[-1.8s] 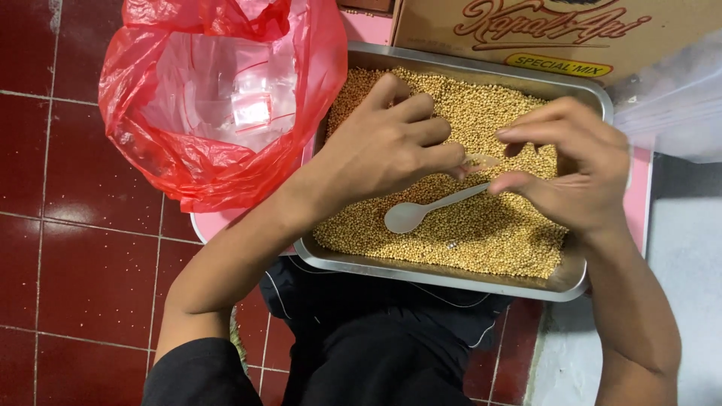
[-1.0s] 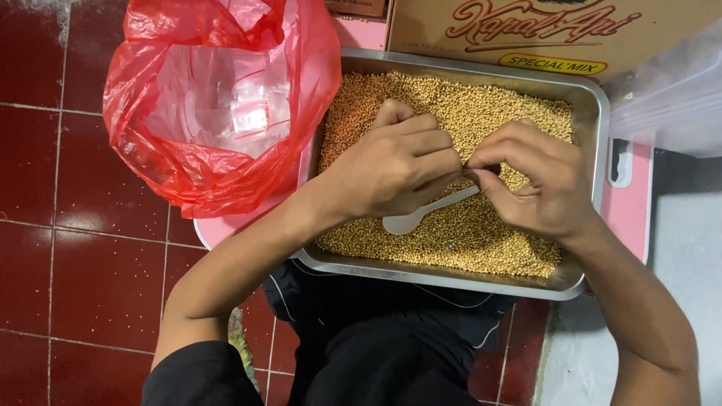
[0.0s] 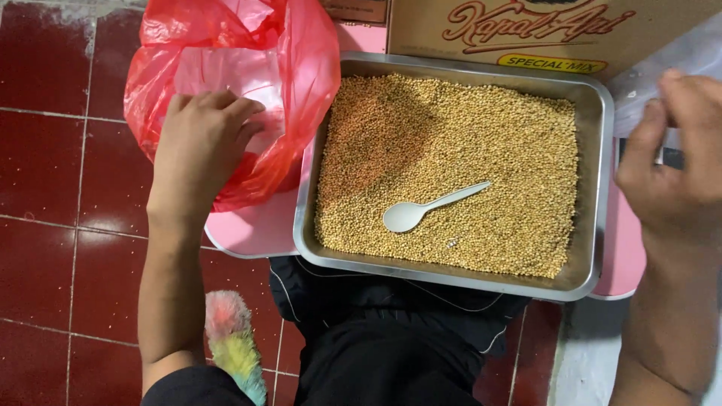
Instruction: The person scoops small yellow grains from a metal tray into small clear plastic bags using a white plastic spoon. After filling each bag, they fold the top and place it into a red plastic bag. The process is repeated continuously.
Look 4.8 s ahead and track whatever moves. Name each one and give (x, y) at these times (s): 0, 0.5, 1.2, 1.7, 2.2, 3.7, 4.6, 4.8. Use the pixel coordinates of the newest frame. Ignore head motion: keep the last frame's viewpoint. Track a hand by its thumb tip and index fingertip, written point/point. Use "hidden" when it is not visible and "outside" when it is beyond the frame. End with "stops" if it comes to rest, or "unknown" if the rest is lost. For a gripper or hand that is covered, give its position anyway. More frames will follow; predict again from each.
white plastic spoon: (430, 205) (430, 205) (430, 205) (430, 205) (430, 205) (430, 205) (438, 204) (459, 154)
small clear plastic bag: (431, 111) (473, 115) (438, 134) (436, 136) (443, 130) (434, 129) hidden hidden
left hand: (269, 124)/(255, 118) (230, 103)/(229, 111) (229, 96)/(218, 79) (433, 110)/(426, 112) (485, 132)/(475, 127) (457, 116)/(450, 92) (446, 121)/(438, 84) (443, 140)/(446, 90)
right hand: (657, 101)/(654, 84) (618, 119)/(625, 98) (605, 131)/(612, 104) (465, 156)/(485, 109) (495, 99)/(496, 120) (456, 149)/(453, 125) (455, 207)/(447, 205) (483, 153)/(480, 150)

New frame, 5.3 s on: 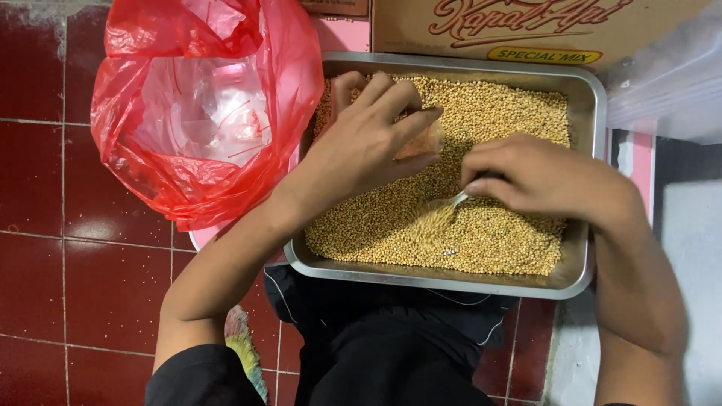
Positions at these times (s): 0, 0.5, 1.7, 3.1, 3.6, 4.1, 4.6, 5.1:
white plastic spoon: (453, 203) (528, 134) (515, 113) (452, 203) stops
left hand: (433, 159)/(434, 111) (438, 175)/(439, 132) (438, 149)/(434, 120) (437, 150)/(445, 124) (438, 152)/(437, 140) (435, 141)/(440, 129) (436, 146)/(443, 136) (440, 156)/(439, 151)
right hand: (471, 193)/(473, 201) (562, 117)/(556, 120) (543, 107)/(567, 120) (444, 158)/(449, 137) (447, 150)/(444, 137) (464, 141)/(465, 133) (457, 140)/(458, 140) (459, 153)/(454, 152)

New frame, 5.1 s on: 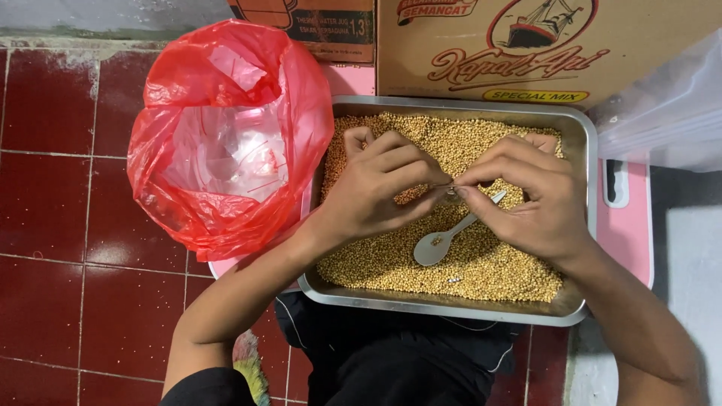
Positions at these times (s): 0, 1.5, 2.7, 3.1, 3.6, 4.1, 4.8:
small clear plastic bag: hidden hidden (469, 132) (455, 152) (457, 172) (454, 191) (466, 180)
left hand: (443, 190)/(442, 186) (255, 144)/(260, 124) (431, 160)/(467, 122) (444, 164)/(461, 142) (445, 178)/(439, 171) (448, 186)/(444, 178) (445, 197)/(456, 170)

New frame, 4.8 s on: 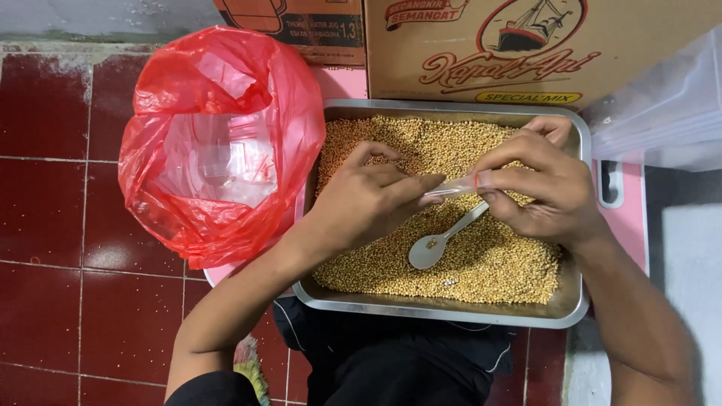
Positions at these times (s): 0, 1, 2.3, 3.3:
small clear plastic bag: (453, 187) (448, 180) (438, 186) (412, 157)
left hand: (433, 203)/(443, 177) (423, 191)/(415, 173) (451, 207)/(436, 153) (424, 189)/(410, 131)
right hand: (484, 186)/(472, 186) (490, 180)/(476, 173) (459, 222)/(440, 194) (481, 218)/(479, 215)

